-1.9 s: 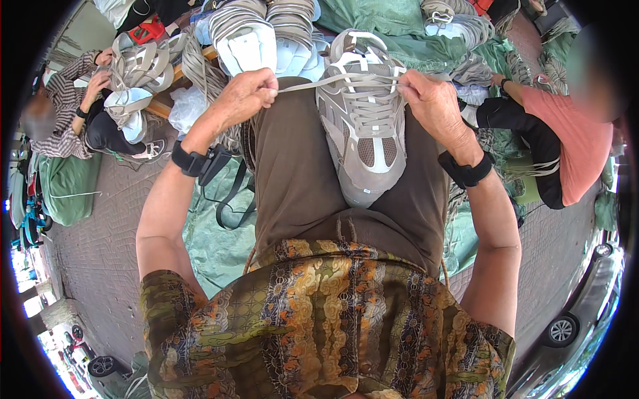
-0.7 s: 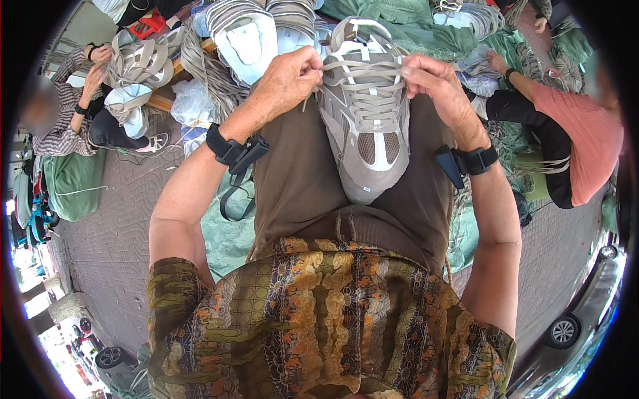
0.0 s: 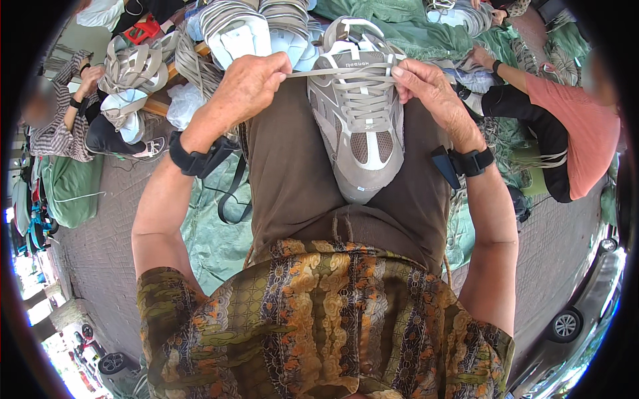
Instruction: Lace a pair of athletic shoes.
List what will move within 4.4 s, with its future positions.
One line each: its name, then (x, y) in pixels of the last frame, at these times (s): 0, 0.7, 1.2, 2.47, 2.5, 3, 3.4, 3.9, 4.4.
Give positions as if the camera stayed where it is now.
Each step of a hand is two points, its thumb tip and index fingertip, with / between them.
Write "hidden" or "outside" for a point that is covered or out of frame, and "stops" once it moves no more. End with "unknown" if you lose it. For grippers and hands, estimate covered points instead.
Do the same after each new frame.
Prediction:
flat grey shoelace: (357, 80) (359, 80) (366, 90) (363, 85) stops
left hand: (280, 74)/(283, 72) (290, 81)/(305, 62) (330, 88)/(336, 81) (277, 167)/(268, 138) stops
right hand: (397, 71)/(402, 87) (402, 62)/(397, 69) (399, 92)/(398, 98) (453, 158)/(450, 160) (453, 158)/(450, 161) (451, 150)/(446, 147) stops

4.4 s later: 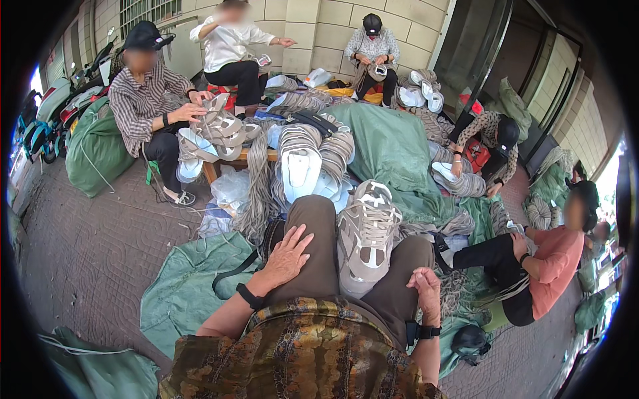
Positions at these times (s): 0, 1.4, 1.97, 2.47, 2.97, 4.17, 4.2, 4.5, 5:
laced grey and white shoe upper: (367, 235) (367, 235) (377, 200) (388, 201) (369, 193) (398, 212) stops
right hand: (419, 273)/(415, 272) (382, 278)/(381, 258) (412, 204)/(407, 195) (426, 214)/(423, 203) (386, 218)/(384, 204) (429, 227)/(428, 231) (429, 229)/(427, 236) (432, 241)/(428, 246) (410, 317)/(406, 320)

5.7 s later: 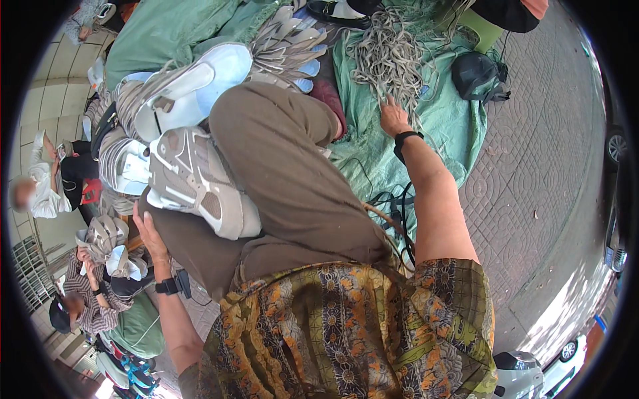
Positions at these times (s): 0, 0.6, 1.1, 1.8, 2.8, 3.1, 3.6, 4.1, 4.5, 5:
flat grey shoelace: hidden hidden (341, 95) (240, 244) (199, 254) (208, 241) (237, 234) (203, 300) (237, 295) (194, 218)
left hand: (144, 212)/(137, 200) (146, 219)/(137, 207) (152, 218)/(140, 208) (222, 298)/(198, 265) (144, 316)/(137, 304) (147, 319)/(141, 309) (156, 311)/(153, 309) (218, 295)/(198, 270) (224, 304)/(225, 264) (165, 250)/(163, 237)
right hand: (387, 114)/(383, 107) (380, 101)/(379, 101) (337, 117)/(334, 113) (212, 299)/(200, 301) (331, 115)/(326, 111) (366, 74)/(363, 69) (329, 135)/(324, 124) (225, 302)/(215, 299) (239, 282)/(228, 280) (244, 171)/(243, 169)

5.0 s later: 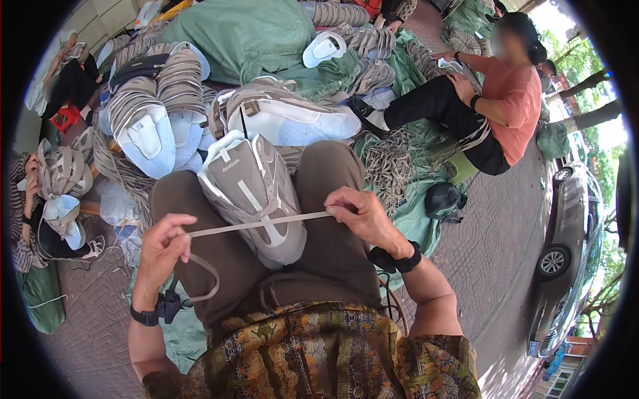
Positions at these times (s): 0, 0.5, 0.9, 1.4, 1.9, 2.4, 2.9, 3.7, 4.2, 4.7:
flat grey shoelace: (258, 224) (247, 218) (248, 222) (248, 222) (249, 217) (249, 217) (249, 215) (252, 214) (264, 221) (263, 245)
left hand: (189, 238)/(195, 223) (170, 228)/(174, 220) (162, 227)/(168, 225) (159, 228)/(166, 226) (161, 222)/(167, 220) (162, 223)/(169, 220) (162, 224)/(168, 217) (162, 219)/(168, 211) (174, 246)/(174, 223) (160, 269)/(161, 254)
right hand: (331, 209)/(329, 207) (334, 202)/(333, 198) (334, 212)/(331, 201) (335, 214)/(330, 201) (332, 213)/(330, 200) (333, 210)/(330, 199) (331, 205)/(330, 197) (330, 203)/(331, 199) (337, 215)/(336, 204) (356, 220)/(354, 210)

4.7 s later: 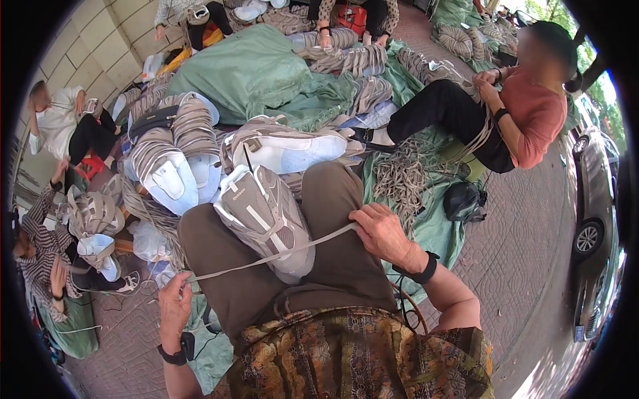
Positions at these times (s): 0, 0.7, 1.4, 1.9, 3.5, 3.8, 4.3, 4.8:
unlaced grey and white shoe upper stack: (266, 220) (275, 215) (279, 213) (276, 213) (279, 215) (278, 216) (277, 211) (269, 218)
flat grey shoelace: (274, 257) (273, 286) stops
left hand: (188, 286)/(188, 273) (246, 174)/(237, 165) (243, 173)/(234, 164) (241, 174)/(232, 165) (239, 175)/(230, 167) (239, 174)/(229, 166) (241, 176)/(232, 168) (243, 179)/(237, 167)
right hand: (359, 228)/(355, 219) (332, 282)/(325, 277) (314, 280)/(312, 275) (314, 285)/(312, 282) (334, 291)/(309, 282) (342, 295)/(313, 289) (309, 294)/(298, 291) (302, 255)/(302, 252)

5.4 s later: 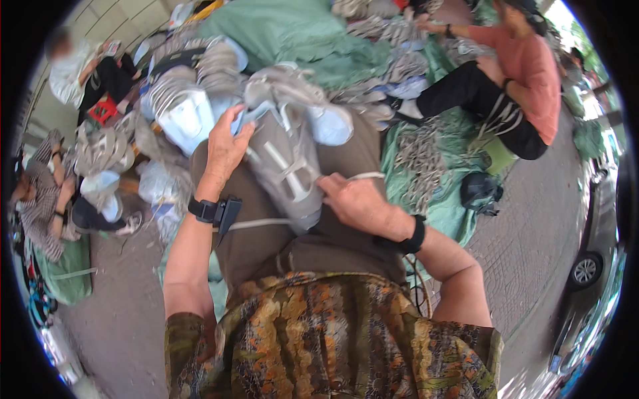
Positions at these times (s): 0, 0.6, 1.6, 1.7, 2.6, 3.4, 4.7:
laced grey and white shoe upper: (302, 102) (302, 102) (302, 102) (302, 102) (302, 102) (308, 81) (313, 85)
unlaced grey and white shoe upper stack: (282, 165) (284, 161) (284, 161) (284, 161) (292, 157) (301, 160) (285, 159)
flat grey shoelace: (280, 221) (270, 227) (320, 232) (322, 229) (290, 233) (288, 217) (322, 215)
left hand: (251, 123)/(243, 106) (267, 217)/(269, 198) (208, 243)/(212, 238) (207, 235)/(209, 230) (268, 112)/(264, 109) (280, 108)/(280, 101) (198, 246)/(204, 232)
right hand: (331, 200)/(325, 183) (355, 187)/(354, 181) (432, 176)/(433, 169) (440, 173)/(436, 166) (341, 173)/(336, 169) (346, 69)/(339, 68) (502, 149)/(499, 140)

